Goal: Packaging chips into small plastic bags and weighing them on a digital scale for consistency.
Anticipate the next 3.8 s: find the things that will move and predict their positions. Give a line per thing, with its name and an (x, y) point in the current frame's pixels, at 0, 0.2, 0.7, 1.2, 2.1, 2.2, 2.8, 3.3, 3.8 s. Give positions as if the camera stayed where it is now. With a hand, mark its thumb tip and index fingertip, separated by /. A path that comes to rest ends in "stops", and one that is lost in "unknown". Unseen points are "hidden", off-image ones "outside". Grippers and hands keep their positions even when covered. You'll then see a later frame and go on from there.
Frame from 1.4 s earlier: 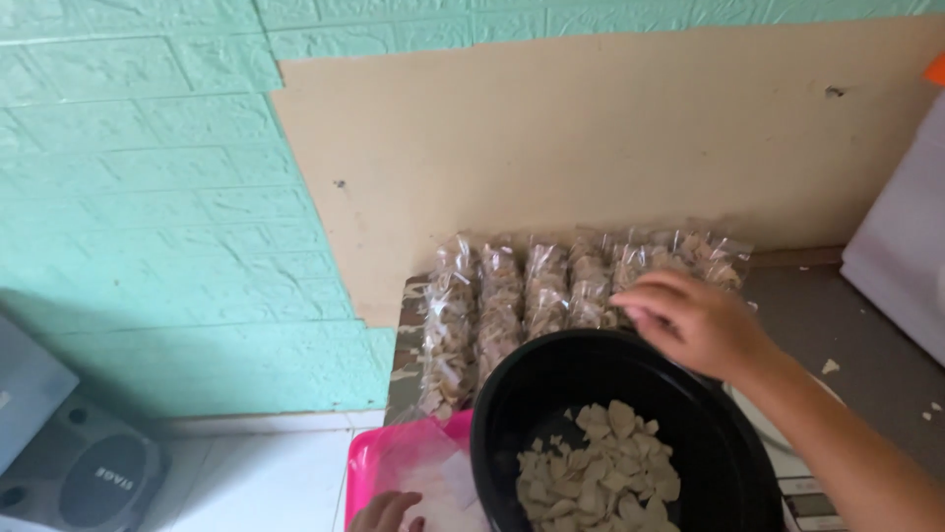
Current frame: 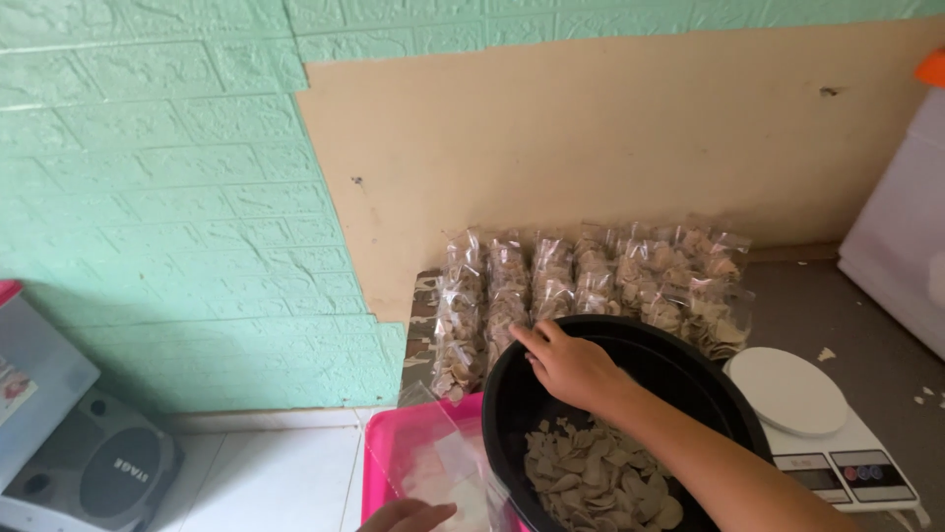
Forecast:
small clear plastic bag: (450, 473) (528, 446) (566, 352) (561, 342) (571, 358) (568, 356) (573, 368) (567, 363) (565, 358)
metal spoon: hidden hidden (639, 373) (647, 378) (620, 302) (620, 302) (623, 290) (622, 297) (620, 309)
left hand: outside/(461, 500) (508, 491)/(514, 452) (552, 360)/(535, 337) (542, 357)/(518, 330) (555, 363)/(563, 367) (559, 365)/(558, 374) (562, 363)/(562, 365) (555, 359)/(559, 362) (555, 359)/(557, 357)
right hand: (535, 361)/(515, 328) (557, 348)/(532, 321) (603, 276)/(573, 301) (576, 327)/(581, 336) (696, 255)/(646, 277) (697, 255)/(647, 277) (692, 253)/(665, 266) (691, 253)/(662, 266) (677, 260)/(649, 273)

